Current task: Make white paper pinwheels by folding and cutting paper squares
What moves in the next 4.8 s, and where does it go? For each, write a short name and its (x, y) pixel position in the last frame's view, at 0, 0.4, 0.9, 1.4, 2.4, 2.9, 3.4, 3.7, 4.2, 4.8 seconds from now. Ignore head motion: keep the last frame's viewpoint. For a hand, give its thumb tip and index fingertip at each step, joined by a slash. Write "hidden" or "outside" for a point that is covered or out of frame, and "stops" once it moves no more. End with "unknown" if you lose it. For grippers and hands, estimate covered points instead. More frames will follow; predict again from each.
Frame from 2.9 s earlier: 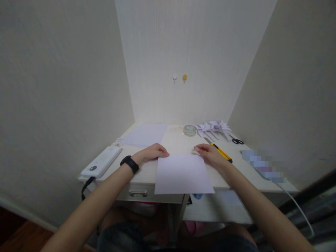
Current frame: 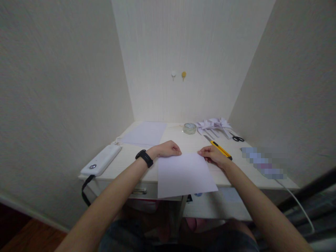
folded white paper sheet: (185, 174) (187, 175) (187, 175) (186, 170) (184, 156) (185, 154) (179, 151) (180, 149) (182, 151) (182, 151)
yellow utility knife: (218, 148) (218, 148) (218, 148) (218, 148) (217, 147) (217, 146) (206, 151) (203, 153) (200, 153) (205, 151)
left hand: (180, 155)/(180, 157) (170, 158)/(167, 160) (161, 158)/(159, 160) (166, 156)/(164, 154) (187, 180)/(181, 162) (185, 163)/(181, 165) (175, 153)/(172, 157) (180, 153)/(176, 155) (184, 161)/(186, 148) (193, 156)/(184, 149)
right hand: (197, 153)/(201, 157) (198, 154)/(202, 157) (198, 153)/(203, 157) (199, 151)/(204, 155) (215, 148)/(219, 147) (217, 147)/(217, 144) (208, 151)/(208, 153) (206, 155)/(205, 156) (199, 152)/(194, 150) (209, 154)/(201, 150)

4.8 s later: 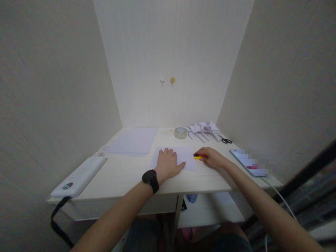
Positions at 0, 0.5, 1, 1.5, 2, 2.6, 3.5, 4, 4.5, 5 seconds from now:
yellow utility knife: (198, 157) (201, 165) (200, 164) (200, 165) stops
left hand: (186, 162)/(177, 156) (183, 160)/(177, 153) (185, 162)/(179, 152) (188, 164)/(178, 152) (184, 161)/(181, 151) (181, 163)/(179, 154) (176, 162)/(176, 154) unknown
right hand: (202, 159)/(194, 156) (209, 167)/(198, 163) (199, 167)/(194, 163) (195, 167)/(192, 163) (194, 167)/(191, 164) (195, 167)/(191, 162) (196, 169)/(194, 166) stops

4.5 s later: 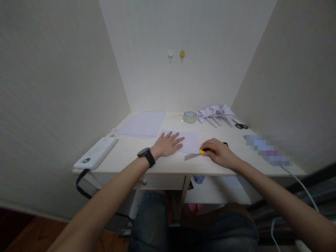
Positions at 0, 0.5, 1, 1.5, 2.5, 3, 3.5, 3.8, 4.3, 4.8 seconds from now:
yellow utility knife: (207, 150) (208, 150) (211, 149) (221, 146) (205, 136) (207, 136) (209, 136) (205, 140) (206, 143) (201, 144)
left hand: (182, 145)/(184, 138) (181, 146)/(181, 139) (179, 150)/(178, 141) (185, 140)/(177, 128) (192, 141)/(185, 131) (191, 142)/(185, 129) (184, 126)/(184, 130) (184, 125)/(185, 126) (184, 125)/(183, 119) (174, 153)/(177, 143)
right hand: (203, 152)/(200, 151) (204, 151)/(201, 149) (207, 150)/(204, 149) (214, 144)/(216, 145) (197, 124)/(198, 126) (198, 125)/(198, 129) (201, 132)/(203, 133) (202, 143)/(198, 141) (203, 145)/(198, 146) (201, 146)/(195, 144)

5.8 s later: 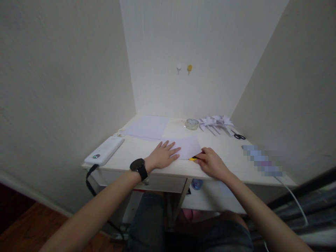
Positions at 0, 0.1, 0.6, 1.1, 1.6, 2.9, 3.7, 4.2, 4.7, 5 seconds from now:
yellow utility knife: (197, 159) (197, 159) (198, 160) (198, 160) (198, 161) (204, 158) (211, 157) (206, 155) (200, 156) (198, 157)
left hand: (178, 156)/(181, 148) (179, 157)/(181, 149) (180, 158)/(181, 149) (177, 155)/(180, 147) (177, 155)/(180, 148) (178, 156)/(179, 148) (174, 163)/(176, 155) (181, 157)/(181, 151) (180, 156)/(183, 148) (180, 156)/(183, 148)
right hand: (197, 160)/(192, 158) (197, 160)/(192, 158) (197, 161)/(192, 159) (196, 161)/(195, 163) (196, 161)/(191, 160) (203, 158)/(200, 160) (208, 157)/(207, 154) (206, 157)/(203, 154) (200, 158)/(197, 155) (198, 158)/(194, 155)

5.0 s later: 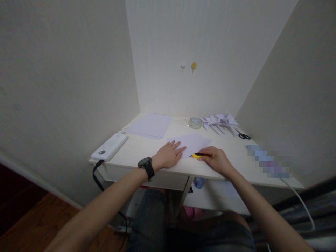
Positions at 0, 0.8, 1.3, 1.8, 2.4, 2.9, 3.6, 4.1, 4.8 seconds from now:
folded white paper sheet: (186, 146) (185, 144) (190, 140) (194, 137) (174, 124) (169, 150) (170, 150) (170, 149) (173, 150)
yellow utility knife: (201, 155) (206, 150) (216, 141) (219, 139) (229, 150) (221, 151) (222, 152) (220, 153) (210, 153)
left hand: (182, 154)/(186, 147) (180, 146)/(180, 147) (189, 134)/(179, 138) (184, 141)/(182, 136) (170, 107)/(170, 106) (182, 142)/(182, 138) (181, 142)/(182, 140) (181, 143)/(182, 141) (185, 141)/(183, 139)
right hand: (200, 157)/(197, 154) (206, 150)/(201, 149) (216, 136)/(214, 143) (220, 134)/(214, 137) (230, 146)/(225, 152) (220, 154)/(217, 147) (222, 156)/(217, 149) (220, 157)/(216, 150) (211, 157)/(207, 151)

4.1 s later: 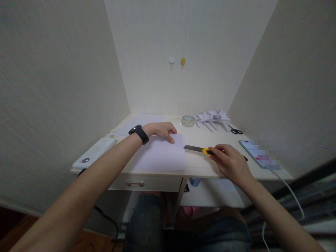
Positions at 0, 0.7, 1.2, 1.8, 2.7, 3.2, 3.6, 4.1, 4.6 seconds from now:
folded white paper sheet: (161, 152) (166, 152) (168, 148) (167, 147) (168, 149) (167, 148) (165, 146) (165, 146) (163, 150)
yellow utility knife: (212, 152) (203, 153) (196, 148) (196, 152) (195, 152) (197, 154) (209, 151) (216, 145) (217, 145)
left hand: (172, 144)/(174, 142) (177, 142)/(175, 139) (180, 139)/(181, 135) (182, 149)/(182, 142) (180, 149)/(182, 142) (180, 150)/(182, 142) (178, 147)/(178, 140) (175, 161)/(173, 146) (175, 163)/(174, 156)
right hand: (213, 156)/(209, 149) (204, 156)/(200, 150) (196, 149)/(191, 147) (196, 153)/(190, 150) (193, 155)/(189, 152) (195, 156)/(191, 155) (205, 154)/(203, 152) (209, 139)/(215, 141) (193, 138)/(192, 136)

